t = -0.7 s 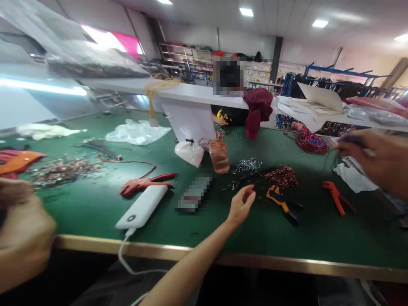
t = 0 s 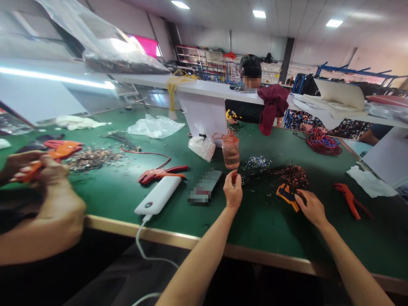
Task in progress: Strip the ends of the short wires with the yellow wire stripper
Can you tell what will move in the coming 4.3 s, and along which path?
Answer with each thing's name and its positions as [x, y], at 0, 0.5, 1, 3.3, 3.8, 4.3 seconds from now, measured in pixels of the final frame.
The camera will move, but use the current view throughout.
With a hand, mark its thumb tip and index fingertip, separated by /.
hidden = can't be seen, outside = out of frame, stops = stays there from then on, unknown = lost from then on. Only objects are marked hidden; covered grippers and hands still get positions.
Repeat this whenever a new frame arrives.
small bunch of black wires with blue tips: hidden hidden hidden hidden [312, 229] [321, 187]
left hand: [238, 175]/[237, 171] [256, 174]/[255, 168] [259, 165]/[257, 167] unknown
right hand: [296, 196]/[294, 193] [292, 209]/[293, 194] [295, 205]/[294, 193] outside unknown

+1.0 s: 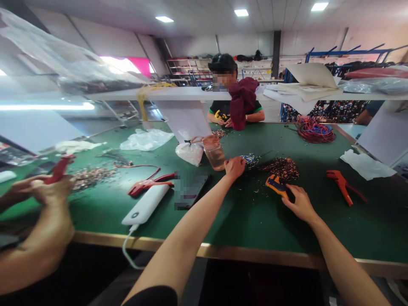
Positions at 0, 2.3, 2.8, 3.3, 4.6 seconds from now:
small bunch of black wires with blue tips: hidden hidden [296, 220] [265, 175] hidden
right hand: [284, 197]/[283, 185] outside unknown

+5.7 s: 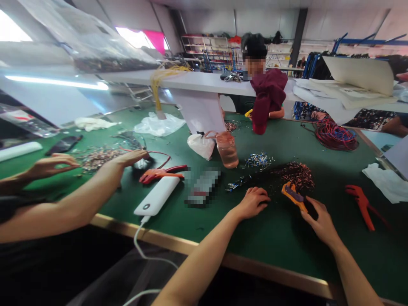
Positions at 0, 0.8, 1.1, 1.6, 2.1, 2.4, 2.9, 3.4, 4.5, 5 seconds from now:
yellow and dark blue wire stripper: [297, 199] [323, 198] [324, 200] [317, 204] [328, 205] [331, 207] [327, 202] [326, 200] [353, 203] [363, 202]
left hand: [266, 206]/[271, 203] [269, 198]/[270, 197] [272, 201]/[272, 199] [280, 215]/[281, 215] [272, 206]/[272, 204] [263, 192]/[264, 192] [257, 192]/[258, 191] [266, 182]/[267, 168] [252, 178]/[259, 175] [306, 191]/[308, 188]
right hand: [303, 210]/[304, 198] [320, 212]/[314, 198] [314, 216]/[312, 199] [308, 219]/[305, 202] [317, 211]/[317, 200] [321, 210]/[321, 199] [320, 209]/[319, 197] [319, 207]/[317, 196] [341, 206]/[341, 193] [347, 206]/[350, 192]

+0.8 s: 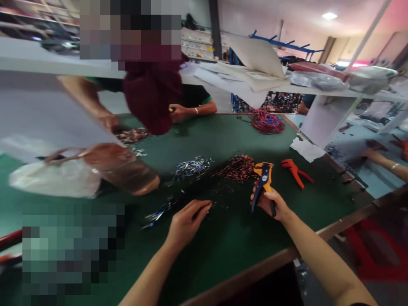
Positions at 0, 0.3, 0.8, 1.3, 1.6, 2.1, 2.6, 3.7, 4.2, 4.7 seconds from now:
yellow and dark blue wire stripper: [263, 182] [265, 183] [260, 189] [269, 186] [272, 186] [268, 184] [268, 182] [286, 175] [292, 172] [286, 173]
left hand: [210, 207]/[212, 205] [214, 210]/[217, 206] [229, 219]/[233, 217] [217, 214]/[220, 211] [203, 203]/[207, 202] [197, 207]/[200, 204] [209, 188]/[207, 173] [187, 192]/[198, 185] [253, 180]/[254, 176] [248, 183]/[247, 186]
right hand: [264, 195]/[258, 184] [261, 201]/[256, 186] [255, 208]/[250, 192] [263, 196]/[261, 185] [266, 193]/[264, 183] [266, 192]/[263, 181] [264, 190]/[261, 181] [280, 181]/[278, 170] [284, 179]/[284, 167] [279, 181]/[277, 168]

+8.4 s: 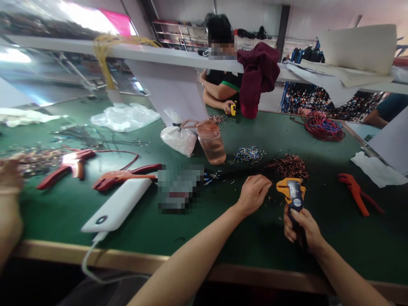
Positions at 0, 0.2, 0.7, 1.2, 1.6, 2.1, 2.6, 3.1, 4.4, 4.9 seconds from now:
yellow and dark blue wire stripper: [295, 200] [308, 190] [333, 187] [314, 186] [309, 187] [293, 197] [287, 202] [284, 203] [286, 202] [325, 188]
left hand: [269, 184]/[271, 188] [265, 180]/[268, 184] [276, 189]/[275, 188] [272, 182]/[272, 185] [279, 185]/[277, 189] [269, 181]/[264, 183] [267, 185]/[267, 181] [266, 185]/[268, 181] [270, 188]/[270, 180] [268, 187]/[269, 183]
right hand: [290, 211]/[285, 213] [300, 203]/[294, 197] [324, 190]/[322, 185] [307, 195]/[302, 188] [303, 196]/[298, 189] [296, 211]/[281, 205] [292, 218]/[276, 212] [287, 220]/[274, 214] [283, 216]/[278, 215] [314, 194]/[311, 187]

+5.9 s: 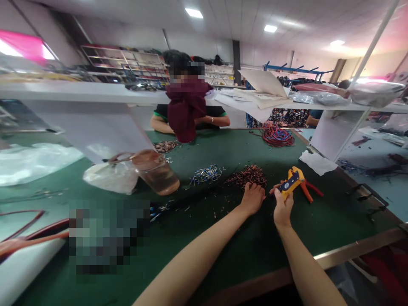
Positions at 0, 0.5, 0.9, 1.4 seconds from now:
yellow and dark blue wire stripper: [290, 184] [255, 195] [244, 205] [247, 202]
short wire piece: hidden [226, 203] [235, 211] [237, 217]
left hand: [264, 196]/[264, 199] [226, 203]/[225, 203] [232, 213]/[232, 212] [234, 219]/[237, 220]
right hand: [276, 189]/[281, 183] [249, 210]/[246, 202] [235, 227]/[234, 217] [239, 219]/[238, 209]

